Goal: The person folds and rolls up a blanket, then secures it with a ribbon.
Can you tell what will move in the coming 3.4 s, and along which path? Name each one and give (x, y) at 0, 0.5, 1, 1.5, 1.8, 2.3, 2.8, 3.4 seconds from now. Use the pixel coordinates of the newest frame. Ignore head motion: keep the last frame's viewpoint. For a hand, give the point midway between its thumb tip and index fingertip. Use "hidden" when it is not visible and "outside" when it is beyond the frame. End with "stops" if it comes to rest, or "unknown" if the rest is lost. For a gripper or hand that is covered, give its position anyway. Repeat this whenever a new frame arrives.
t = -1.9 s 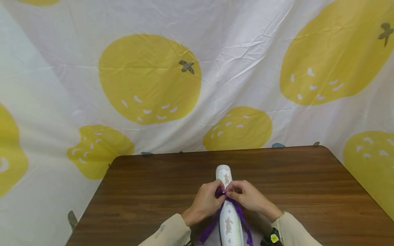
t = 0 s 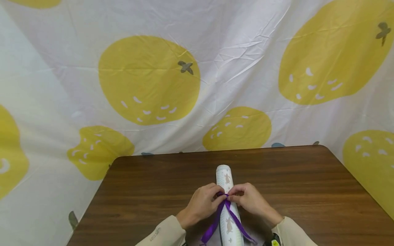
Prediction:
right hand: (228, 193) (231, 188) (235, 185) (232, 187) (233, 188) (234, 188) (238, 190) unknown

